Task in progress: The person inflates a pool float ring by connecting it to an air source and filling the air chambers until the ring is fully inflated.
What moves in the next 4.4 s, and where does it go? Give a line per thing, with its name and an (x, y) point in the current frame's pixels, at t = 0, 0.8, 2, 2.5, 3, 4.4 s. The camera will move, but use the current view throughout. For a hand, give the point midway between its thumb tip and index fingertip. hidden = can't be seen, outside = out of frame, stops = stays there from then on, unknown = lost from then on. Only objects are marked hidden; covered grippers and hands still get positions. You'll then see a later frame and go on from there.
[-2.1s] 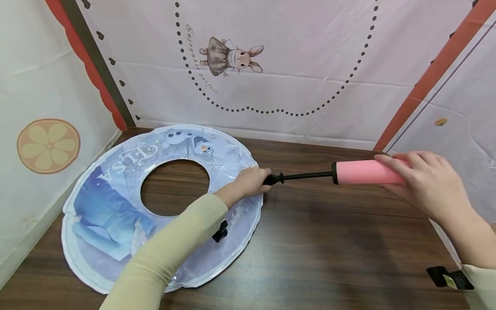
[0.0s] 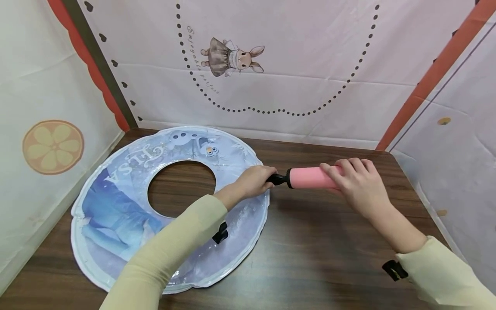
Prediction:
pink hand air pump: (307, 178) (352, 176) (346, 178) (305, 181) (344, 179) (306, 175)
right hand: (326, 173) (374, 176) (366, 178) (322, 181) (366, 181) (324, 175)

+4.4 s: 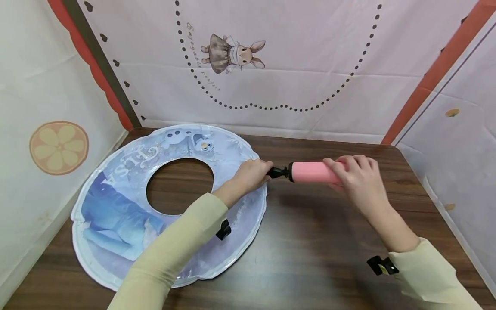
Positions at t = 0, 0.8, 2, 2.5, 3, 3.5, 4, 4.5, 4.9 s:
pink hand air pump: (309, 171) (353, 168) (349, 165) (305, 170) (360, 166) (304, 169) (331, 168) (316, 169) (309, 170)
right hand: (327, 171) (374, 168) (367, 164) (323, 169) (380, 167) (322, 168) (353, 168) (335, 167) (328, 170)

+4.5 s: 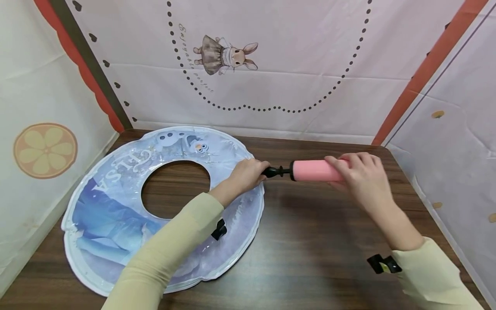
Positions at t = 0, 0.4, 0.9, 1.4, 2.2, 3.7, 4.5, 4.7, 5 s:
pink hand air pump: (310, 171) (303, 172) (335, 171) (297, 171) (337, 166) (306, 171) (352, 165) (325, 169) (301, 169)
right hand: (328, 169) (321, 171) (353, 172) (313, 169) (356, 165) (324, 168) (372, 166) (343, 167) (319, 166)

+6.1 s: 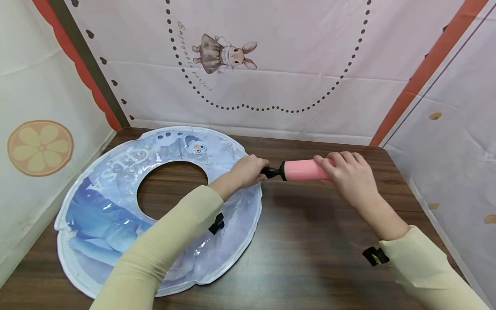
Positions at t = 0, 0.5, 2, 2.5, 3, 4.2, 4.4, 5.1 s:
pink hand air pump: (301, 170) (324, 169) (340, 168) (298, 175) (347, 171) (350, 164) (332, 168) (308, 173)
right hand: (321, 166) (346, 167) (355, 168) (314, 173) (364, 171) (366, 165) (350, 166) (325, 173)

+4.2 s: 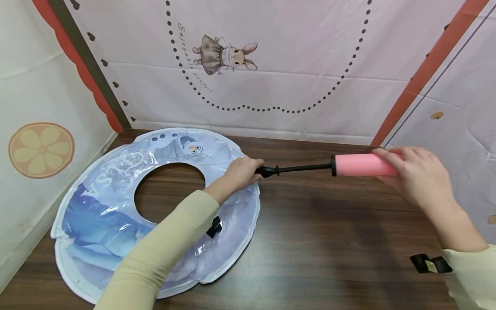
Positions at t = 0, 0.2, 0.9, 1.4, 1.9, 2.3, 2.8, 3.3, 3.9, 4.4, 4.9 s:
pink hand air pump: (351, 164) (333, 168) (309, 173) (331, 172) (299, 170) (337, 169) (305, 171) (315, 169) (307, 169) (311, 165) (319, 165)
right hand: (367, 165) (352, 166) (327, 173) (351, 169) (317, 168) (357, 168) (321, 170) (333, 169) (324, 168) (331, 165) (341, 165)

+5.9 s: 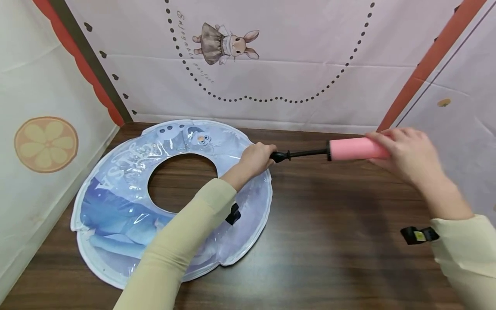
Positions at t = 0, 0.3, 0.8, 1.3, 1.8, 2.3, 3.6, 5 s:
pink hand air pump: (346, 149) (310, 156) (329, 157) (318, 156) (319, 158) (331, 156) (310, 156) (308, 160)
right hand: (359, 149) (328, 155) (351, 156) (337, 155) (336, 157) (348, 155) (327, 156) (325, 159)

